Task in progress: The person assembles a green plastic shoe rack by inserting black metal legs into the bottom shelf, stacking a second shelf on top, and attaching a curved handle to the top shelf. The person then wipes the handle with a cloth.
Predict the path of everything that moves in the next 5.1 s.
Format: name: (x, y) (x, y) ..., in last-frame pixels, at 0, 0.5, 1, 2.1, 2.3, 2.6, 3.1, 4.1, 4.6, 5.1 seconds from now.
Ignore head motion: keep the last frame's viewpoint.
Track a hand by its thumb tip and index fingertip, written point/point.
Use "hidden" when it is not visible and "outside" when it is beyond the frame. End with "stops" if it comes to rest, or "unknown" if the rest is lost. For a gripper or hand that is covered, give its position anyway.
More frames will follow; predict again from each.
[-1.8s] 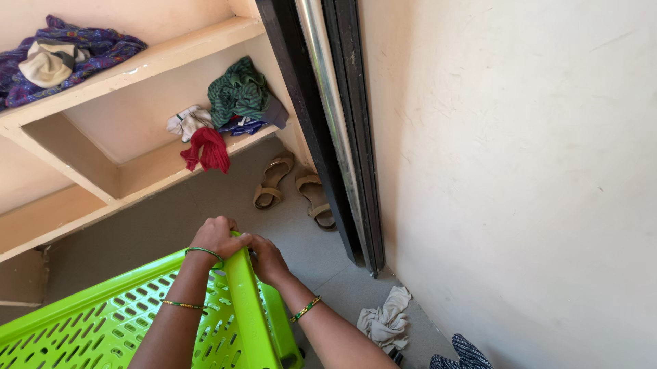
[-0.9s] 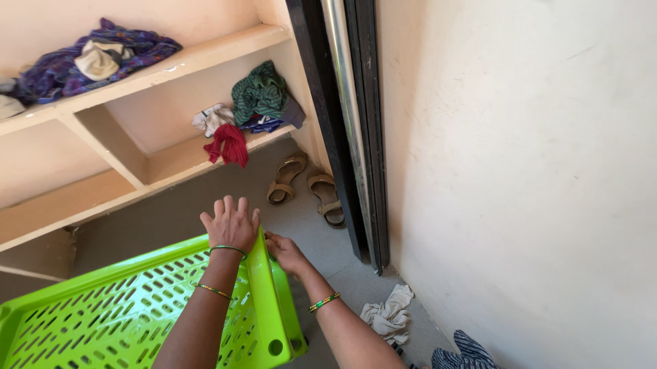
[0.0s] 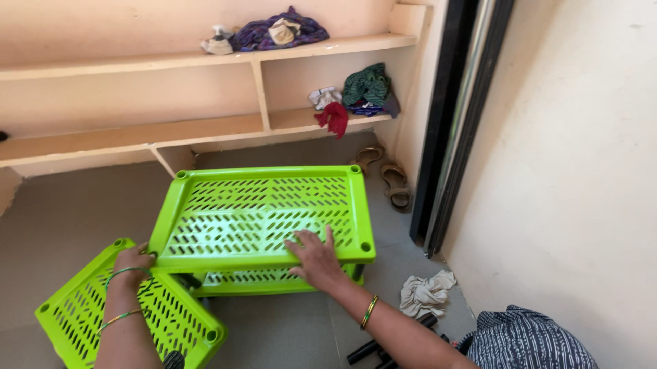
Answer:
green plastic shoe rack: (265, 217) (307, 201) (317, 196) (323, 207) (320, 208) (318, 207) (313, 201) (312, 204) (305, 201) (303, 193)
left hand: (155, 255)/(150, 239) (225, 251)/(225, 248) (235, 245)/(235, 248) (228, 183)/(232, 188) (227, 185)/(228, 187) (224, 184)/(224, 184) (229, 184)/(209, 164) (284, 214)/(270, 194) (286, 269)/(266, 235) (264, 250)/(264, 221)
right hand: (288, 272)/(283, 239) (290, 252)/(297, 218) (238, 280)/(236, 230) (228, 244)/(235, 205) (225, 243)/(234, 205) (222, 242)/(233, 203) (238, 232)/(245, 208) (321, 208)/(327, 182) (347, 246)/(330, 207) (339, 235)/(330, 205)

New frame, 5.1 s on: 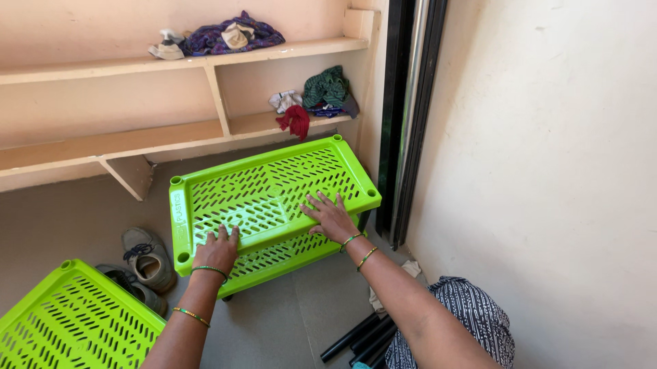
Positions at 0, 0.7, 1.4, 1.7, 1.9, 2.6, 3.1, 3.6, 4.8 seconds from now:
black tube leg: (348, 337) (348, 337) (338, 298) (324, 274) (326, 272) (335, 264) (286, 198) (263, 200) (253, 211)
black tube leg: (372, 336) (372, 336) (372, 336) (372, 321) (375, 319) (348, 277) (340, 205) (287, 200) (265, 211)
left hand: (235, 256)/(234, 227) (324, 269)/(317, 261) (323, 310)/(321, 306) (317, 293)/(308, 290) (319, 290)/(309, 288) (325, 281)/(317, 275) (276, 234)/(266, 217) (266, 224)/(256, 210) (350, 283)/(342, 275)
right hand: (310, 235)/(300, 206) (326, 255)/(327, 252) (356, 301)/(355, 289) (367, 325)/(361, 312) (369, 326)/(361, 313) (333, 269)/(339, 263) (337, 213)/(342, 198) (291, 222)/(289, 205) (359, 313)/(356, 300)

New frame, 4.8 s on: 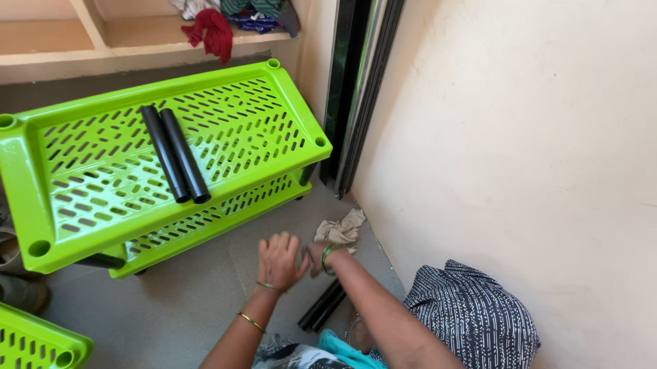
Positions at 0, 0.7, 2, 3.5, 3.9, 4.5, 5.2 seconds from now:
green plastic shoe rack: (169, 156) (169, 156) (169, 156) (207, 193) (191, 222) (178, 234) (178, 234)
black tube leg: (319, 305) (319, 305) (167, 182) (67, 242) stops
black tube leg: (328, 309) (327, 276) (251, 223) (128, 258) (128, 258) (138, 274) (238, 194)
left hand: (306, 253)/(296, 245) (290, 285)/(279, 269) (179, 214)/(178, 212) (202, 247)/(203, 235) (183, 300)/(181, 278) (160, 266)/(139, 250) (217, 206)/(189, 190)
right hand: (316, 277)/(313, 263) (306, 280)/(299, 275) (235, 146)/(245, 155) (229, 192)/(235, 173) (221, 220)/(222, 196) (240, 224)/(235, 203) (278, 166)/(282, 131)

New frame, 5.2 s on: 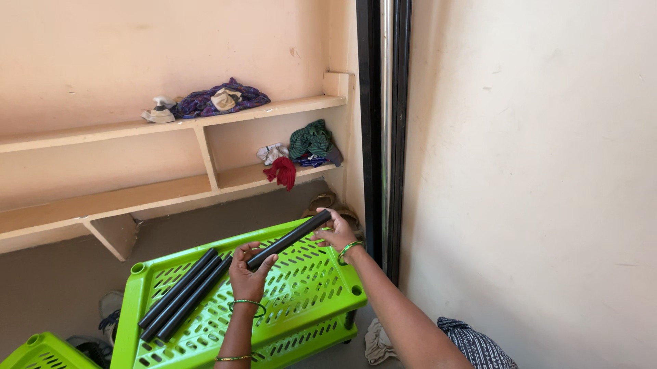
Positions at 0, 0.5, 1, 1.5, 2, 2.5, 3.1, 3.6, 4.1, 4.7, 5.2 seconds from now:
black tube leg: (288, 239) (312, 191) (324, 188) (321, 183) (321, 183) (319, 182) (319, 184) (317, 181) (314, 184) (319, 183) (324, 178)
left hand: (275, 256)/(259, 245) (304, 244)/(288, 234) (324, 249)/(300, 226) (324, 247)/(306, 229) stops
right hand: (315, 232)/(319, 209) (319, 172)/(323, 158) (324, 180)/(325, 168) (324, 175)/(325, 164) (323, 177)/(325, 166) (318, 180)/(321, 167) (311, 171)/(321, 181) (311, 165)/(312, 181) (299, 168)/(307, 178) (310, 167)/(319, 175) (320, 158)/(320, 171)

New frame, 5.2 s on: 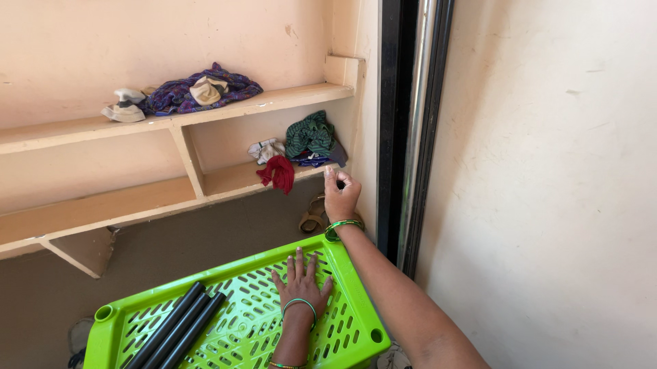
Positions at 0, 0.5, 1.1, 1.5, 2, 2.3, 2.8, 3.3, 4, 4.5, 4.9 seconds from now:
black tube leg: (338, 201) (334, 211) (332, 211) (330, 211) (330, 210) (330, 209) (330, 198) (330, 210) (327, 210) (326, 196) (327, 194)
left hand: (329, 278)/(311, 253) (329, 277)/(311, 253) (327, 277)/(310, 252) (327, 276)/(310, 251) (326, 277)/(310, 251) (328, 277)/(311, 251) (327, 277)/(310, 251) (328, 277)/(310, 251) (308, 227)/(293, 214) (338, 171)/(333, 185) (343, 173)/(333, 191)
right hand: (327, 166)/(327, 183) (315, 186)/(329, 194) (310, 187)/(322, 195) (307, 181)/(319, 194) (308, 182)/(319, 192) (306, 183)/(321, 193) (311, 174)/(318, 192) (307, 179)/(318, 192) (338, 195)/(333, 199) (311, 244)/(317, 243) (314, 253)/(327, 242)

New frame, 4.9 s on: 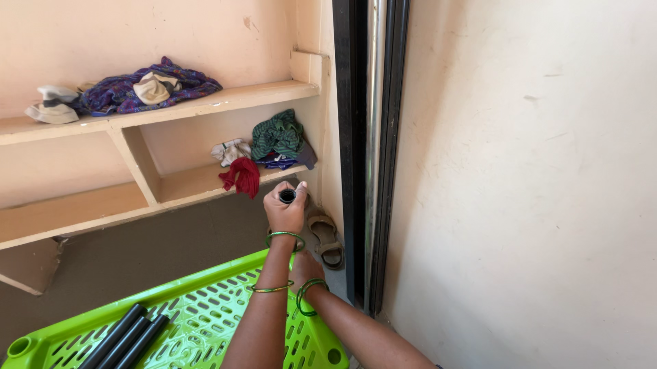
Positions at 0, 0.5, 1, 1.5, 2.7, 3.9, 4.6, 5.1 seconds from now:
green plastic shoe rack: (190, 333) (187, 328) (194, 326) (194, 320) (197, 318) (194, 325) (213, 343) outside
black tube leg: (113, 337) (113, 337) (113, 337) (113, 337) (113, 337) (113, 337) (113, 337) (147, 322)
black tube leg: (287, 205) (284, 209) (291, 221) (288, 205) (287, 203) (294, 221) (318, 218) (318, 218)
left hand: (304, 183)/(294, 202) (300, 188)/(291, 197) (307, 189)/(294, 198) (302, 185)/(293, 197) (302, 192)/(291, 201) (313, 204)/(297, 205) (206, 290)/(203, 278) (120, 354)/(115, 343)
right hand: (279, 266)/(294, 254) (273, 270)/(303, 245) (278, 269)/(295, 255) (273, 269)/(291, 261) (274, 265)/(296, 255) (281, 267)/(298, 255) (301, 258)/(313, 246) (293, 266)/(303, 259)

